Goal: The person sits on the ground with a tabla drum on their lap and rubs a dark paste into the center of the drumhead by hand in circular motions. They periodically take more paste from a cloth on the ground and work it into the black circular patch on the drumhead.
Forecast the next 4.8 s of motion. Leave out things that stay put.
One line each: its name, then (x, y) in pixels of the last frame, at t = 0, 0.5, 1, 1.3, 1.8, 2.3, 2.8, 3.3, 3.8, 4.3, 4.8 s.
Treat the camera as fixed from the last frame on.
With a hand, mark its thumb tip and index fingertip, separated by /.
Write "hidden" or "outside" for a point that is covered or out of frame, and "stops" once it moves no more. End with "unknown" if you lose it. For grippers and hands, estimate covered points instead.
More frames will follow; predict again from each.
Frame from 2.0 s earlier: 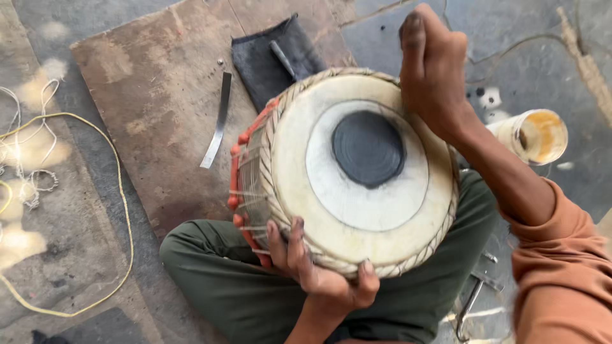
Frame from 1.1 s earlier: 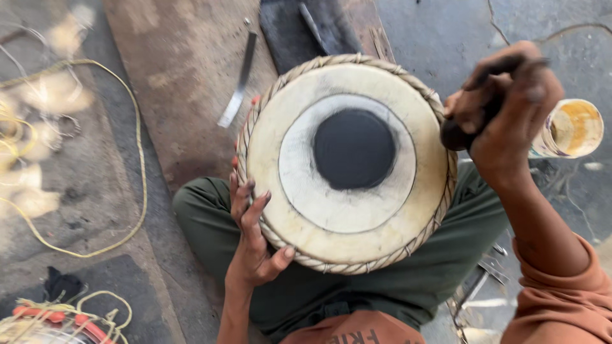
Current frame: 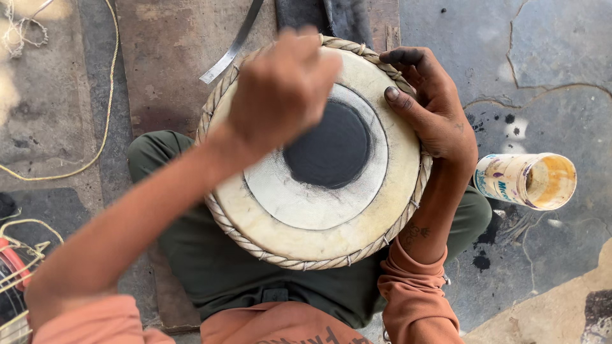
tabla drum with black center patch: (316, 155) (320, 150) (314, 147) (315, 147) (316, 148) (313, 159) (308, 154) (315, 144) (317, 152) (310, 141) (310, 151)
smooth black polishing stone: hidden hidden (134, 73) (168, 130) hidden hidden hidden hidden hidden hidden hidden
left hand: (334, 85)/(323, 91) (387, 126)/(386, 126) (113, 58)/(110, 81) (125, 84)/(131, 101) (383, 208)/(372, 199) (398, 159)/(388, 148) (357, 135)/(343, 122) (356, 219)/(344, 202) (340, 135)/(323, 118) (362, 204)/(348, 182) (389, 149)/(371, 125)
right hand: (389, 93)/(391, 57) (389, 87)/(392, 59) (394, 88)/(397, 62) (394, 83)/(397, 60) (393, 88)/(396, 67) (401, 76)/(403, 66) (393, 78)/(396, 66) (402, 80)/(406, 70) (403, 77)/(408, 66) (403, 82)/(408, 73) (416, 92)/(426, 61)

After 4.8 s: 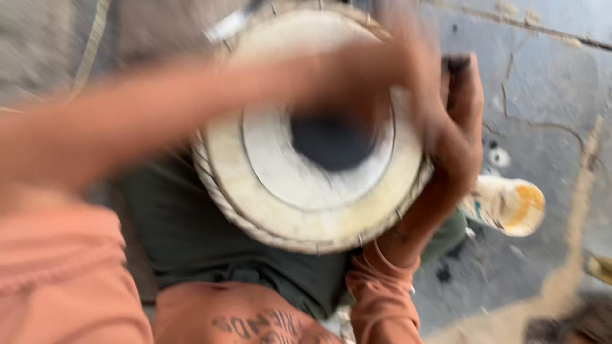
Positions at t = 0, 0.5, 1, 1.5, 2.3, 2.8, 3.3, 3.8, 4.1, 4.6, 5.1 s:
tabla drum with black center patch: (316, 134) (307, 146) (312, 140) (319, 135) (321, 137) (312, 140) (320, 136) (316, 141) (314, 142) (317, 140) (322, 145)
left hand: (399, 144)/(387, 116) (424, 173)/(413, 142) (392, 198)/(377, 162) (325, 167)/(304, 169) (292, 82)/(294, 5) (298, 86)/(298, 4) (297, 91)/(307, 11) (298, 90)/(310, 18) (306, 88)/(314, 17) (312, 84)/(320, 9) (315, 84)/(331, 11)
right hand: (433, 94)/(449, 65) (427, 78)/(442, 69) (422, 92)/(435, 80) (408, 127)/(445, 95) (261, 163)/(292, 122) (323, 90)/(354, 53) (269, 145)/(272, 117) (363, 63)/(386, 35) (339, 93)/(362, 63) (313, 106)/(337, 78) (303, 146)/(328, 111)

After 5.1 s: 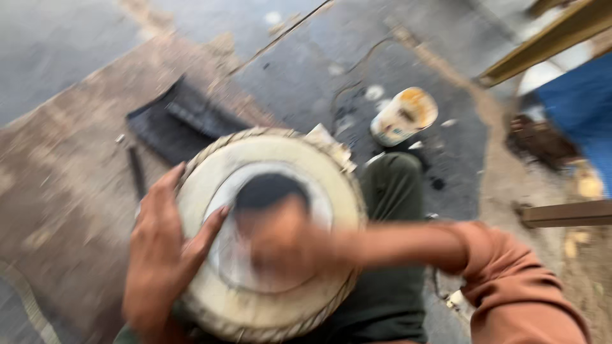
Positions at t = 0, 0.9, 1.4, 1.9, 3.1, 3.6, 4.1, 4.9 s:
tabla drum with black center patch: (268, 234) (269, 227) (269, 231) (268, 227) (264, 216) (268, 195) (256, 213) (254, 196)
smooth black polishing stone: hidden hidden hidden hidden (233, 165) hidden hidden (298, 155)
left hand: (219, 210)/(178, 167) (220, 214)/(173, 176) (218, 212)/(169, 177) (212, 217)/(167, 198) (286, 308)/(211, 308) (274, 265)/(206, 272) (268, 289)/(205, 295) (225, 291)/(174, 288)
right hand: (254, 258)/(244, 220) (269, 300)/(252, 249) (251, 202)/(251, 164) unknown

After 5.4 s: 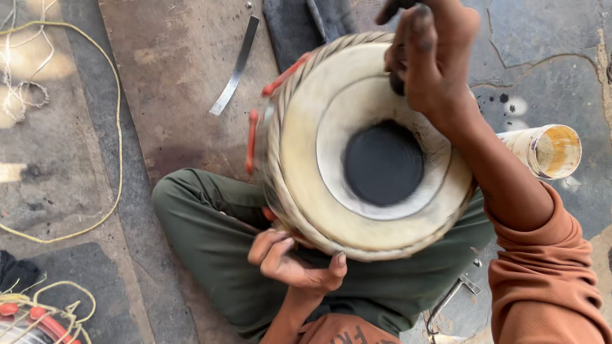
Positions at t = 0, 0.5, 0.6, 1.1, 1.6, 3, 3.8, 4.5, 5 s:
tabla drum with black center patch: (368, 149) (387, 141) (396, 129) (396, 138) (356, 160) (331, 165) (330, 164) (336, 174) (335, 167)
smooth black polishing stone: (399, 82) (473, 108) (470, 112) (453, 134) (433, 160) hidden (363, 58) hidden hidden
left hand: (335, 243)/(278, 216) (375, 229)/(355, 189) (378, 223)/(352, 184) (382, 225)/(319, 183) (349, 279)/(317, 244) (422, 205)/(401, 209) (394, 82)/(382, 82) (420, 112)/(412, 106) (442, 219)/(436, 212)
right hand: (421, 25)/(389, 19) (493, 71)/(467, 65) (465, 101)/(440, 94) (526, 47)/(496, 44) (456, 163)/(436, 111) (407, 106)/(403, 73) (403, 94)/(401, 72) (432, 96)/(438, 89) (432, 87)/(434, 92)

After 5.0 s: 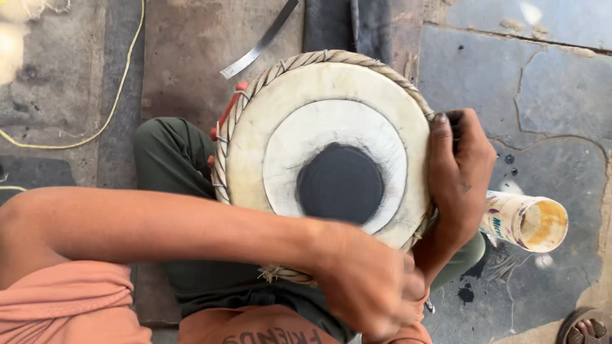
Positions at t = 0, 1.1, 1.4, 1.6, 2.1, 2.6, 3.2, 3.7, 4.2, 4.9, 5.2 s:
tabla drum with black center patch: (325, 166) (337, 155) (340, 155) (337, 151) (337, 154) (336, 149) (338, 150) (326, 159) (332, 150) stops
left hand: (409, 249)/(405, 239) (358, 163)/(350, 153) (374, 188)/(367, 177) (390, 225)/(385, 214) unknown
right hand: (444, 118)/(444, 124) (450, 111)/(449, 123) (451, 115)/(451, 119) (451, 115)/(451, 122) (450, 112)/(451, 118) (450, 112)/(451, 119) (450, 115)/(451, 123) (450, 114)/(449, 124) (450, 113)/(450, 123) (452, 116)/(453, 123) (455, 125)/(457, 131)

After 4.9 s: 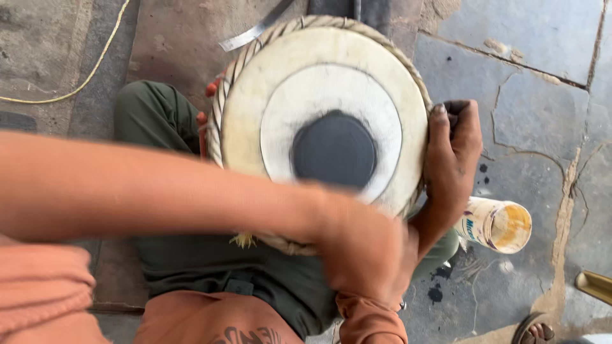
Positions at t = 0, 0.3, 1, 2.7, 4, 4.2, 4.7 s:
tabla drum with black center patch: (321, 132) (322, 129) (321, 143) (324, 148) (330, 154) stops
smooth black polishing stone: hidden hidden hidden (193, 44) (231, 68) (228, 65) (203, 85)
right hand: (442, 110)/(442, 117) (444, 118)/(446, 125) (422, 127)/(435, 91) (434, 120)/(434, 113) (424, 117)/(438, 121) (447, 119)/(445, 120) (436, 122)/(446, 116)

